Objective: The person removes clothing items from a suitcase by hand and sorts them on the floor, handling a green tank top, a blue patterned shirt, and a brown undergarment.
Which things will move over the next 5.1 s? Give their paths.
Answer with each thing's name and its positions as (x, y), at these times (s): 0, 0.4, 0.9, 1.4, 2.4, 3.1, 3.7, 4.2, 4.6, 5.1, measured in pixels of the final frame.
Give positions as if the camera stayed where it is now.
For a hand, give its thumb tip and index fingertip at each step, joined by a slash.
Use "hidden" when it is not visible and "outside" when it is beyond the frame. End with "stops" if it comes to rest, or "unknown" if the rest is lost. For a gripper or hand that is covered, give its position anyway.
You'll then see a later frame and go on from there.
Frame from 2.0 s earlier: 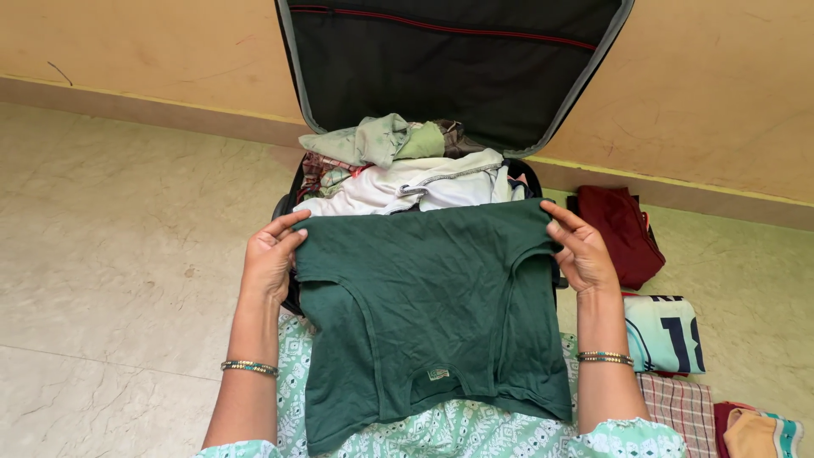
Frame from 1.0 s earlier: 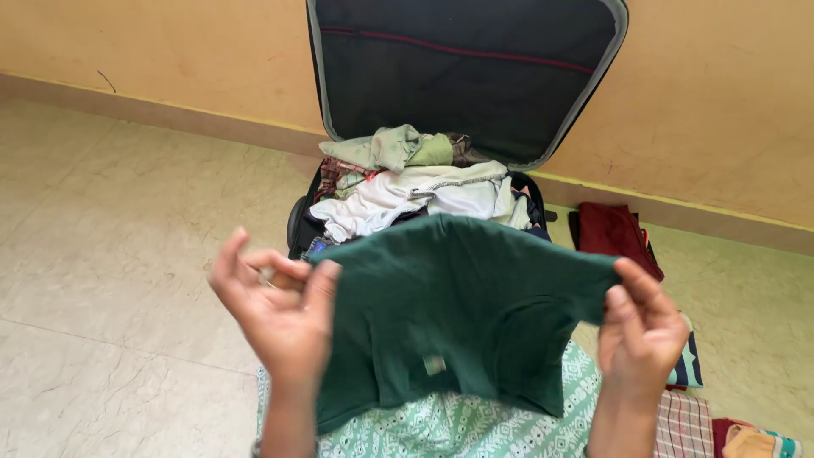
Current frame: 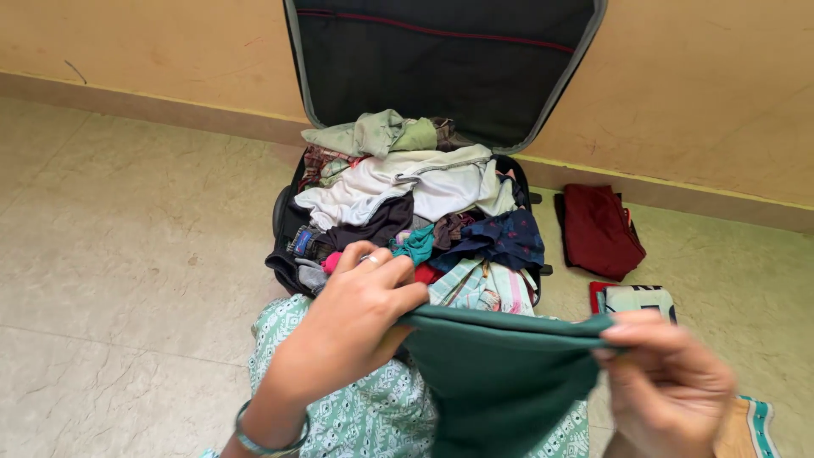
dark green tank top: (502, 375) (508, 260) (458, 159) (407, 276) (408, 280) (405, 282) (409, 294) (411, 240) (415, 239) (408, 239)
left hand: (414, 330)/(422, 306) (445, 177)/(436, 170) (369, 226)/(387, 210) (332, 373)/(345, 356) (405, 292)/(417, 256) (349, 327)/(381, 306) (348, 367)/(390, 345) (370, 240)/(371, 223) (368, 230)/(354, 207) (358, 286)/(329, 228)
right hand: (611, 351)/(625, 325) (637, 169)/(643, 161) (544, 258)/(548, 249) (492, 373)/(480, 363) (462, 288)/(467, 290) (475, 341)/(454, 328) (459, 345)/(431, 328) (454, 257)/(459, 263) (466, 272)/(478, 256) (450, 361)/(448, 346)

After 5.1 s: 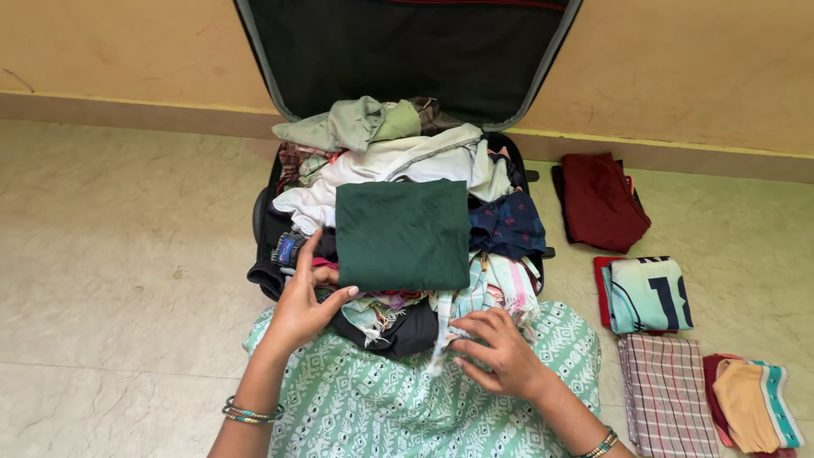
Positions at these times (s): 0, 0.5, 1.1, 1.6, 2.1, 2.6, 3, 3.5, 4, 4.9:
dark green tank top: (403, 235) (406, 235) (407, 238) (438, 207) (768, 319) outside (739, 302) (744, 297) (753, 307) (753, 307)
navy blue patterned garment: (507, 225) (507, 225) (507, 225) (507, 225) (507, 225) (507, 225) (507, 225) (507, 225) (513, 218) (550, 246)
left hand: (355, 290)/(317, 231) (350, 270)/(336, 234) (368, 228)/(367, 189) (345, 195)/(364, 174) (470, 214)/(459, 172) (497, 238)/(487, 197) (499, 238)/(489, 195) (498, 242)/(495, 195) (483, 219)/(494, 201) (495, 212)/(484, 169)
right hand: (459, 359)/(456, 345) (375, 302)/(373, 245) (361, 307)/(363, 247) (442, 253)/(428, 220) (810, 352)/(787, 321) (796, 325)/outside (730, 331)/(761, 317) (706, 325)/(712, 295) (632, 292)/(644, 273) (651, 251)/(688, 216)

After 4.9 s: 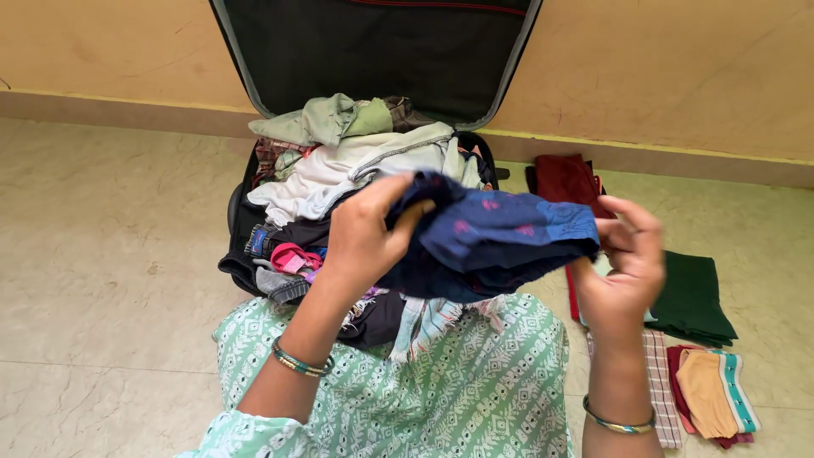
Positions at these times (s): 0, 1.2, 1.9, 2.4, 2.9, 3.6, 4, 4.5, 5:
navy blue patterned garment: (490, 239) (407, 293) (407, 307) (411, 300) (434, 264) (442, 207) (435, 212) (401, 270) (401, 281)
left hand: (428, 206)/(415, 165) (379, 259)/(386, 231) (401, 257)/(408, 251) (374, 270)/(368, 261) (370, 269)/(338, 248) (320, 202)/(345, 189) (324, 176)/(337, 165) (331, 324)/(343, 295) (367, 224)/(347, 214)
right hand: (573, 241)/(599, 208) (475, 265)/(478, 243) (439, 257)/(433, 246) (468, 261)/(478, 254) (502, 260)/(516, 253) (546, 218)/(540, 200) (561, 187)/(544, 178) (521, 317)/(499, 319) (421, 234)/(426, 201)

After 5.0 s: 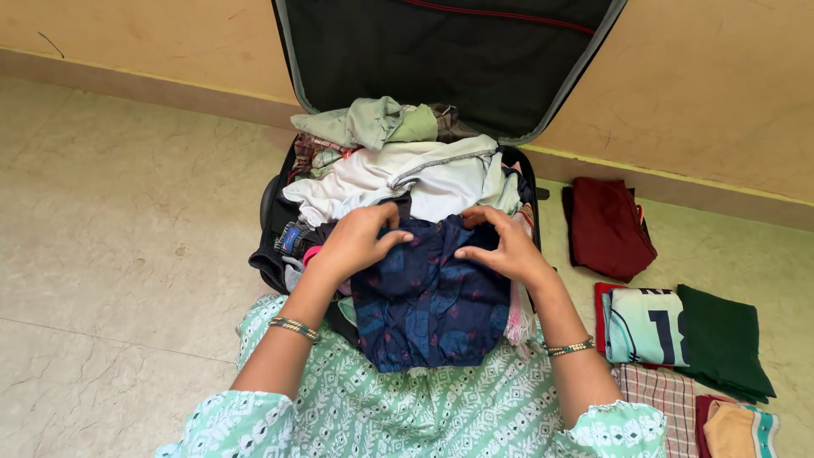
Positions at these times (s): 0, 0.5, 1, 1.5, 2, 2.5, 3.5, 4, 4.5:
navy blue patterned garment: (430, 295) (433, 297) (428, 292) (426, 289) (422, 284) (419, 279) (421, 278) (418, 283) (415, 284)
left hand: (409, 238)/(389, 225) (399, 278)/(404, 240) (368, 247)/(408, 201) (448, 265)/(465, 251) (447, 245)/(451, 210) (484, 377)/(506, 325) (458, 377)/(485, 343) (459, 352)/(471, 316) (320, 294)/(303, 264)
right hand: (461, 253)/(469, 220) (455, 263)/(452, 238) (498, 262)/(489, 239) (486, 243)/(482, 231) (525, 222)/(526, 217) (503, 226)/(504, 229) (436, 292)/(422, 256) (467, 244)/(484, 208) (416, 282)/(429, 246)

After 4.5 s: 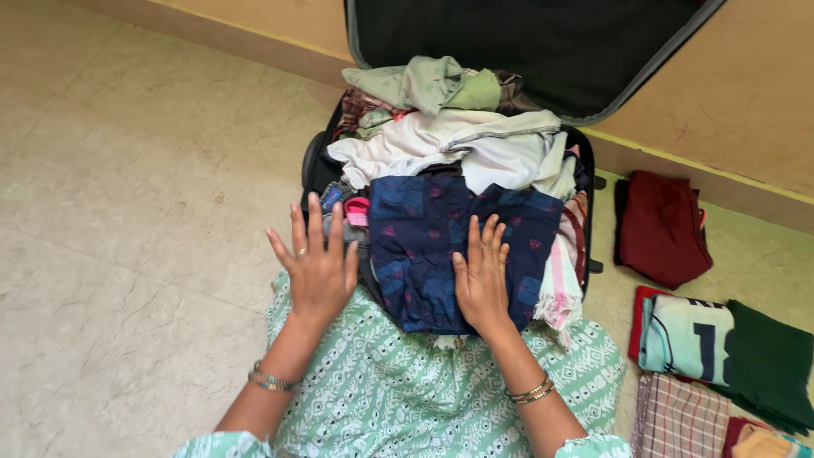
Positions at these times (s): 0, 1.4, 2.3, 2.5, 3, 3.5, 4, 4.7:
navy blue patterned garment: (458, 254) (456, 252) (449, 256) (453, 259) (458, 274) (441, 289) (440, 352) (578, 278)
left hand: (361, 251)/(349, 218) (449, 265)/(446, 225) (433, 351)/(457, 329) (435, 358)/(456, 332) (448, 371)/(470, 350) (448, 391)/(461, 383) (454, 420)/(490, 365) (507, 303)/(533, 295)
right hand: (457, 253)/(477, 217) (456, 258)/(473, 221) (477, 345)/(469, 343) (480, 339)/(486, 331) (511, 324)/(517, 318) (468, 352)/(471, 334) (461, 442)/(471, 391) (608, 368)/(639, 367)

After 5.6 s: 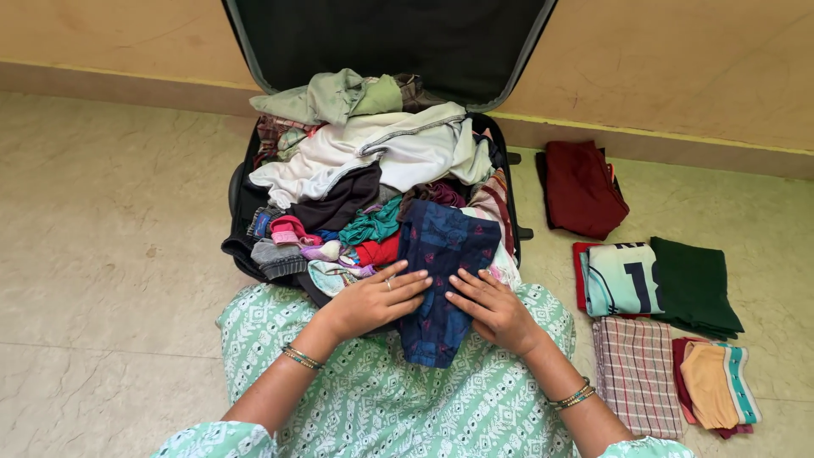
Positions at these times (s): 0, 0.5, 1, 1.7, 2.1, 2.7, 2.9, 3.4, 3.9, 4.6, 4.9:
navy blue patterned garment: (444, 280) (453, 245) (464, 236) (516, 218) (597, 259) (810, 370) outside outside (738, 448) stops
left hand: (399, 308)/(420, 295) (420, 252)/(413, 251) (428, 240)/(414, 263) (375, 231)/(384, 249) (483, 280)/(462, 249) (461, 271)/(460, 265) (459, 273)/(459, 267) (450, 270)/(450, 264) (454, 267)/(455, 268) (427, 222)/(417, 197) (439, 217)/(425, 201)
right hand: (478, 312)/(451, 292) (478, 270)/(485, 247) (419, 281)/(446, 226) (487, 244)/(479, 224) (573, 278)/(525, 251) (754, 411)/(729, 374) outside (668, 436)/(727, 450) (701, 385)/(724, 382) (437, 283)/(429, 270) (435, 281)/(431, 269)

